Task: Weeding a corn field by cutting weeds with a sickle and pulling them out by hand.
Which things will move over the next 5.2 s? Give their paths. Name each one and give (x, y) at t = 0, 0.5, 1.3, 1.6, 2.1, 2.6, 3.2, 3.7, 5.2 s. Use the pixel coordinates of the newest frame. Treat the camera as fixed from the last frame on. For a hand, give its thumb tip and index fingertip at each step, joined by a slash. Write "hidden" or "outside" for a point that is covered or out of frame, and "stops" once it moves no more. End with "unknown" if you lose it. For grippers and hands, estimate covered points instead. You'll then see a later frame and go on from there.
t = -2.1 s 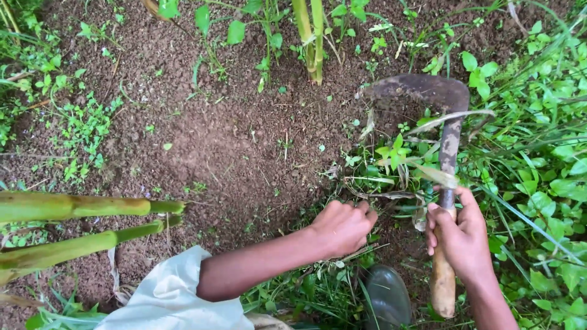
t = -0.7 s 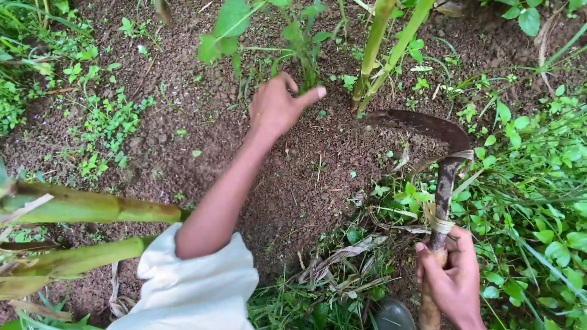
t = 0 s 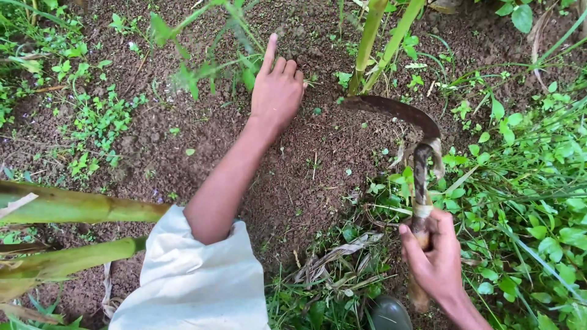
sickle with wooden handle: (421, 172) (370, 136) (381, 141) (386, 136) (381, 144) (385, 155) (376, 189) (563, 191) (465, 207)
tall broad-leaved weed: (229, 50) (200, 61) (177, 74) (174, 75) (175, 87) (166, 111) (183, 140) (271, 227) (373, 288)
thin dry leaf strip: (435, 154) (361, 107) (386, 150) (385, 149) (377, 160) (379, 168) (376, 204) (547, 236) (456, 218)
left hand: (300, 85)/(294, 79) (296, 91)/(299, 89) (292, 98)/(297, 97) (294, 99)/(295, 99) (282, 95)/(287, 99) (285, 116)/(283, 123) (298, 146)/(297, 156) (432, 241)/(433, 250) (249, 89)/(253, 97)
right hand: (404, 230)/(416, 214) (363, 185)/(367, 166) (367, 200)/(369, 183) (367, 195)/(369, 178) (365, 199)/(365, 183) (367, 210)/(367, 192) (369, 237)/(368, 223) (497, 249)/(515, 243) (445, 258)/(452, 236)

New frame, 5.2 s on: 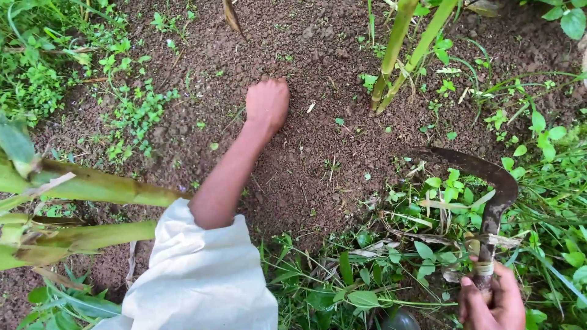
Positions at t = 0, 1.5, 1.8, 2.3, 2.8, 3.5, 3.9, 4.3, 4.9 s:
sickle with wooden handle: (490, 229) (568, 228) outside (564, 267) (503, 259) (521, 263) (526, 266) (524, 258) (532, 219)
thin dry leaf strip: (477, 240) (529, 254) (420, 255) (420, 259) (420, 259) (420, 259) (420, 259) (420, 259) hidden
left hand: (273, 91)/(276, 98) (407, 234)/(395, 249) (366, 264)/(364, 256) (408, 206)/(417, 192) (382, 222)/(402, 215) (391, 267)/(396, 265) (381, 197)/(402, 188) (379, 207)/(388, 203) (408, 247)/(420, 238)
right hand: (462, 281)/(473, 258) (528, 281)/(556, 256) outside (534, 306)/(541, 304) (492, 304)/(491, 297) (505, 303)/(508, 292) (507, 305)/(509, 294) (504, 296)/(506, 289) (505, 256)/(509, 249)

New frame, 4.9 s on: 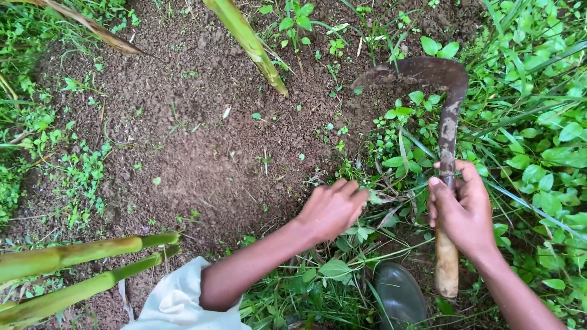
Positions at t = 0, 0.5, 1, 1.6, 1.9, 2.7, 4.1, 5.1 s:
sickle with wooden handle: (448, 139) (451, 129) (440, 121) (368, 90) (394, 100) (406, 116) (467, 118) (425, 146)
small leafy weed: (295, 20) (295, 20) outside (251, 43) (270, 45) (274, 48) hidden hidden
tuft of grass: (371, 37) (371, 37) (371, 37) (371, 37) hidden hidden (333, 8) (341, 75)
left hand: (357, 206)/(365, 193) (320, 89)/(331, 73) (299, 65)/(295, 30) (291, 68)/(283, 72) (299, 75)/(294, 76) (307, 84)/(305, 83) (385, 56)/(382, 29) (353, 86)/(355, 89)
right hand: (436, 183)/(438, 176) (435, 176)/(437, 166) (424, 166)/(426, 156) (369, 132)/(365, 118) (387, 144)/(383, 130) (389, 159)/(387, 148) (439, 151)/(441, 143) (405, 176)/(404, 172)

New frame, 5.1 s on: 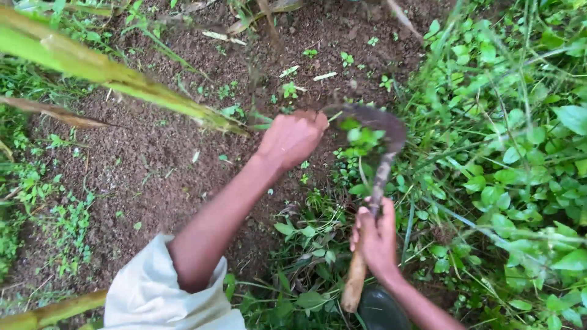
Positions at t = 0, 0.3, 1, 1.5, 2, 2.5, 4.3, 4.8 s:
sickle with wooden handle: (381, 179) (398, 175) (357, 152) (355, 182) (378, 186) (385, 219) hidden hidden
tuft of grass: (293, 119) (313, 180) hidden hidden hidden hidden hidden hidden
left hand: (307, 128)/(311, 129) (306, 184)/(309, 193) (320, 260)/(319, 254) (316, 263)/(314, 263) (314, 257)/(306, 265) (319, 263)/(318, 258) outside outside/(19, 262)
right hand: (365, 209)/(364, 205) (376, 210)/(379, 202) (347, 179)/(349, 177) (352, 207)/(350, 208) (373, 221)/(371, 214) (390, 257)/(392, 260) unknown

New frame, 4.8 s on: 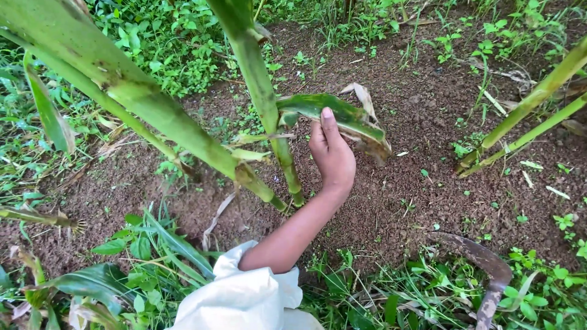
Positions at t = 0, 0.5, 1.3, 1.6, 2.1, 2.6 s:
sickle with wooden handle: hidden hidden (554, 319) (580, 318) (374, 239) (459, 210)
green corn leaf with dry tip: (339, 115) (347, 161) (420, 264) (414, 270) (393, 293) (416, 305)
left hand: (326, 116)/(342, 126) (345, 162)/(352, 175) (437, 244)/(435, 247) (436, 254)/(421, 268) (424, 266)/(420, 273) (452, 302)/(433, 309)

